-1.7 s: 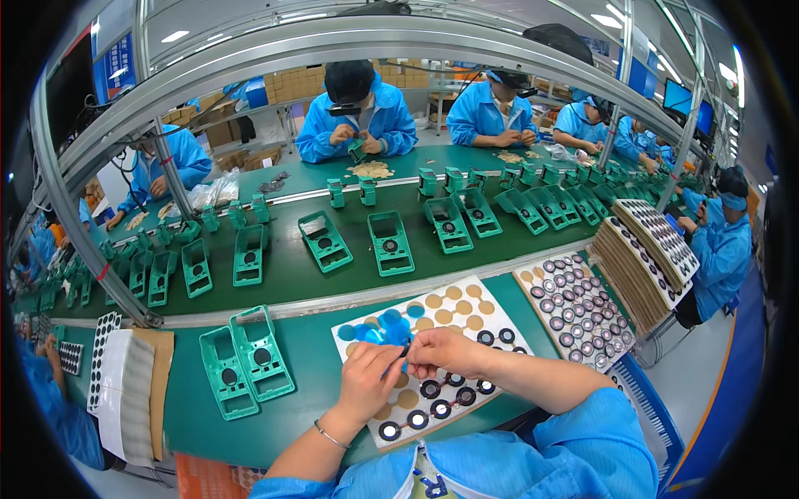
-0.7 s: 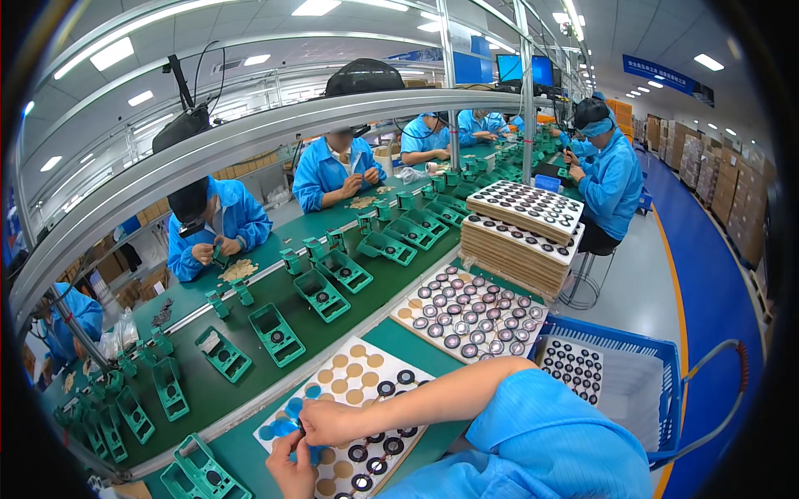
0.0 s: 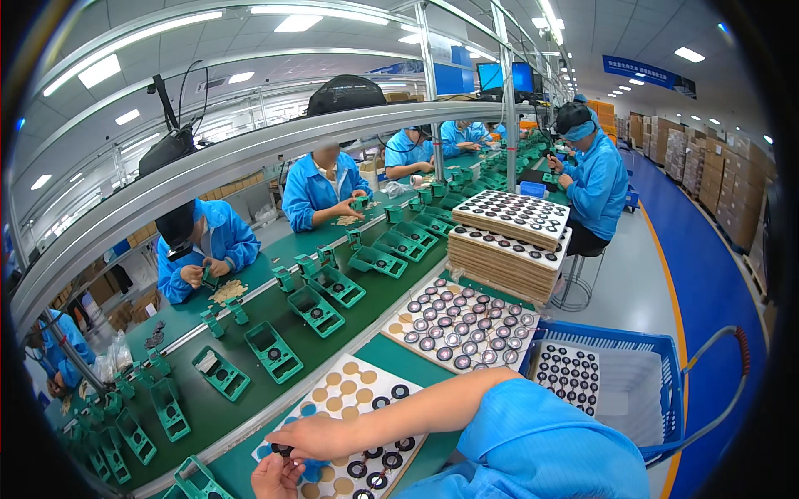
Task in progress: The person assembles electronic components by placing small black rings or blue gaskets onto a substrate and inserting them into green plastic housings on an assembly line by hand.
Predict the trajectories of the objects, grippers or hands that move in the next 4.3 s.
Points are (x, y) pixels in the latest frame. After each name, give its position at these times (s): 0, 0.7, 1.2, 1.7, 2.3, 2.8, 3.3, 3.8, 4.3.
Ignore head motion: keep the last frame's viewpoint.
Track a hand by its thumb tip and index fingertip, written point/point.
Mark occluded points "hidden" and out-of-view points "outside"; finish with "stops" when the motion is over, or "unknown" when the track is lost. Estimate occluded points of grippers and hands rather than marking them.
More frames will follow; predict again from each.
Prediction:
small black round speaker: (282, 449) (301, 450) (308, 444) (311, 443) (300, 420) (247, 361) (253, 360) stops
left hand: (276, 454)/(286, 451) (295, 458)/(300, 460) (298, 454)/(307, 454) (303, 454)/(310, 453) (309, 458)/(312, 460) (320, 465)/(316, 466) stops
right hand: (296, 457)/(275, 441) (308, 462)/(289, 446) (316, 453)/(293, 442) (320, 448)/(294, 440) (299, 420)/(290, 417) (248, 363)/(244, 355) (253, 363)/(250, 359) (257, 370)/(248, 357) (265, 365)/(253, 351)

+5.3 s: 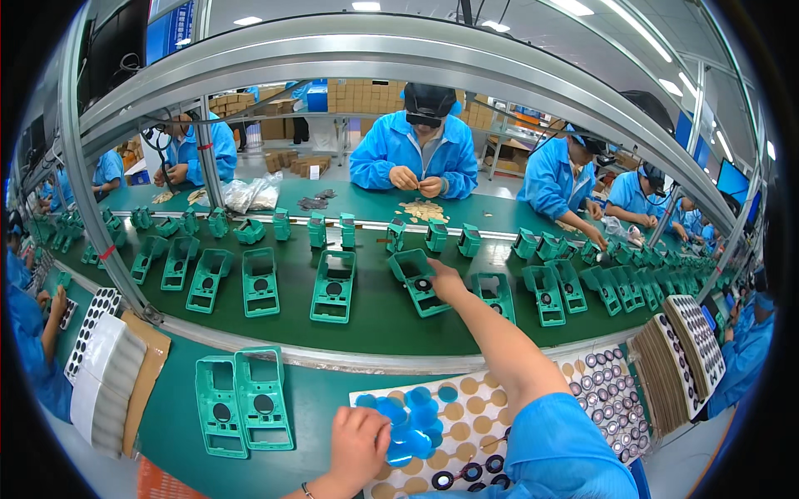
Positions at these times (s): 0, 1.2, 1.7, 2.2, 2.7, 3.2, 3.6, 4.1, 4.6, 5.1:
green plastic housing: (418, 282) (397, 315) (404, 312) (404, 312) (404, 312) (404, 312) (410, 314) (419, 320) (445, 325) (445, 325)
small black round speaker: (422, 286) (397, 315) (394, 334) (402, 329) (409, 320) (412, 320) (415, 319) (421, 323) (445, 333) (445, 333)
left hand: (388, 431)/(385, 426) (391, 341)/(378, 329) (389, 330)/(391, 333) (392, 329)/(394, 331) (397, 362)/(399, 342) (396, 364)/(404, 343) (399, 362)/(407, 342) (372, 397)/(375, 373) (389, 465)/(393, 454) (406, 474)/(407, 466)
right hand: (424, 280)/(421, 261) (396, 301)/(397, 300) (394, 327)/(392, 318) (404, 339)/(402, 321) (417, 326)/(411, 316) (419, 329)/(412, 320) (419, 341)/(415, 320) (435, 337)/(423, 319) (461, 402)/(458, 398) (452, 462)/(451, 457)

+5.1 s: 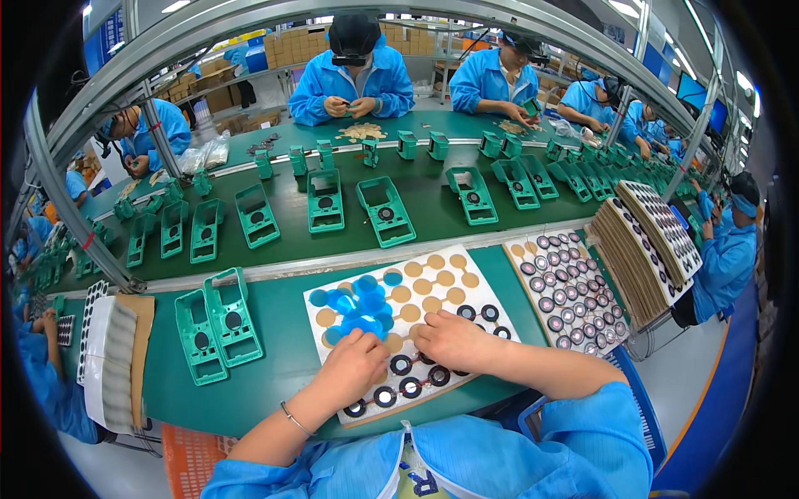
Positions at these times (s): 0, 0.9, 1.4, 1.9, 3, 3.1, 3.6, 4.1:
small black round speaker: (401, 364) (384, 322) (381, 340) (375, 320) (362, 233) (354, 213) (354, 201) (359, 201)
round blue backing film: hidden (384, 322) (384, 342) hidden (353, 335) (355, 335) hidden hidden
left hand: (384, 366)/(384, 357) (359, 318)/(368, 316) (360, 332)/(368, 332) (361, 319)/(369, 327) (354, 342)/(352, 343) (356, 345)/(349, 345) (357, 355)/(350, 351) (355, 354)/(349, 350)
right hand: (428, 349)/(426, 344) (403, 298)/(390, 320) (386, 319)/(369, 337) (384, 336)/(370, 314) (369, 249)/(365, 229) (363, 226)/(362, 212) (359, 207)/(356, 201) (365, 208)/(362, 203)

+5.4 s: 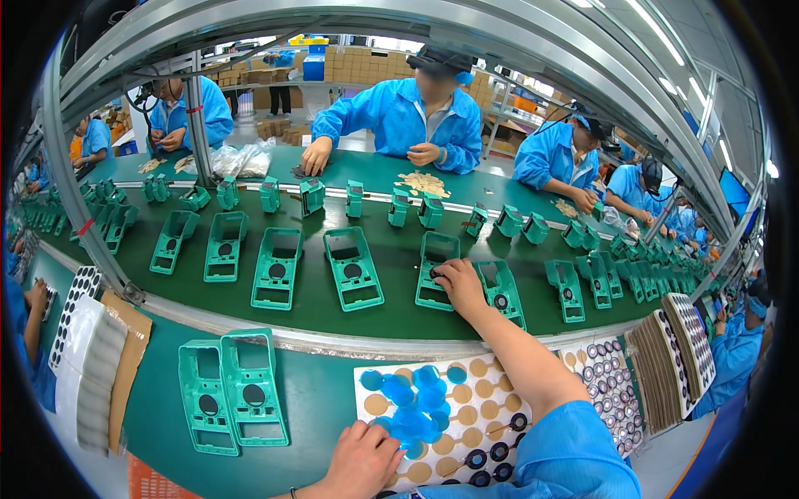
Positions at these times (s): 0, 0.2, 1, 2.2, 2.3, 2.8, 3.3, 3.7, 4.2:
small black round speaker: (436, 273) (438, 273) (479, 287) stops
small black round speaker: (518, 422) (518, 422) (518, 422) (442, 437) (417, 444) (419, 439) (420, 441) (440, 379) (397, 275)
right hand: (437, 281)/(436, 272) (439, 280)/(438, 271) (457, 271)/(461, 258) (451, 439)/(449, 431) (426, 449)/(423, 440) (422, 458)/(421, 435) (433, 454)/(419, 439) (441, 398)/(437, 372) (405, 280)/(402, 269)

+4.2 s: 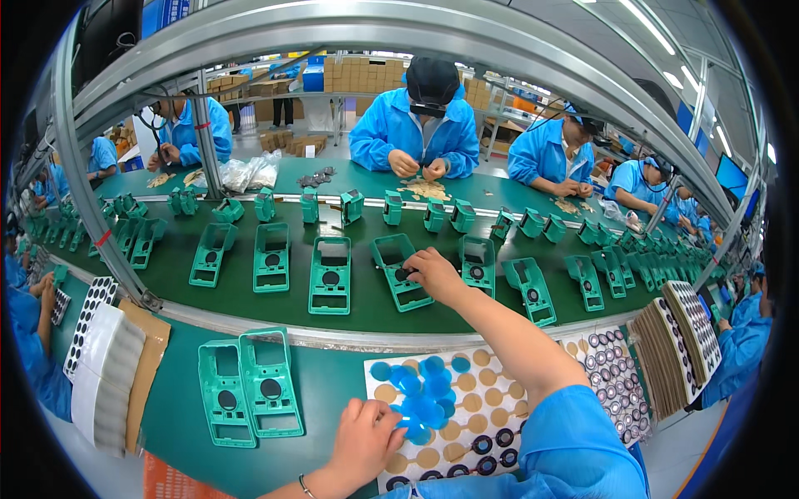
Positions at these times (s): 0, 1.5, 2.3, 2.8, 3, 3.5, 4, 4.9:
small black round speaker: (403, 274) (416, 270) (416, 270) (416, 270) (416, 270) (422, 269) (460, 275) (460, 275)
small black round speaker: (545, 410) (545, 410) (545, 410) (545, 410) hidden hidden hidden (505, 402)
right hand: (411, 279)/(408, 268) (422, 283)/(422, 254) (480, 256)/(478, 239) (536, 414)/(537, 406) (526, 418)/(527, 406) (527, 428)/(526, 421) (525, 417)/(520, 409) (496, 414)/(501, 392)

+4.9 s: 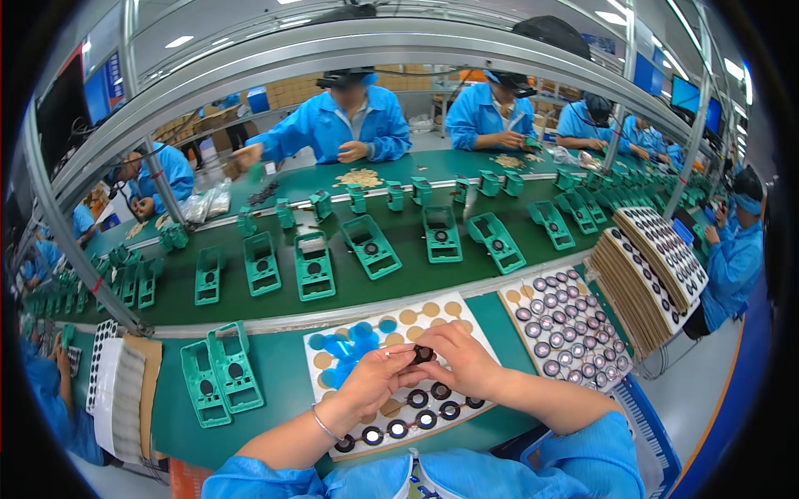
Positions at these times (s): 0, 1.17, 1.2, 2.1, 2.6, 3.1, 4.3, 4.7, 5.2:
small black round speaker: (423, 354) (373, 349) (372, 349) (352, 274) (336, 268) (342, 266) (348, 262) stops
small black round speaker: (441, 390) (441, 390) (441, 390) (441, 390) (441, 390) (441, 390) (441, 390) (431, 388) (418, 377)
left hand: (407, 353)/(423, 351) (359, 351)/(367, 356) (359, 351)/(366, 357) (355, 370)/(342, 370) (329, 390)/(323, 386) (330, 390)/(325, 387) (407, 400)/(406, 394) (413, 391)/(416, 384) (407, 376)/(409, 368)
right hand: (424, 367)/(417, 345) (385, 363)/(366, 341) (384, 363)/(365, 341) (354, 283)/(352, 270) (342, 274)/(335, 268) (351, 272)/(342, 268) (435, 383)/(432, 377) (433, 396)/(429, 381) (429, 390)/(419, 373)

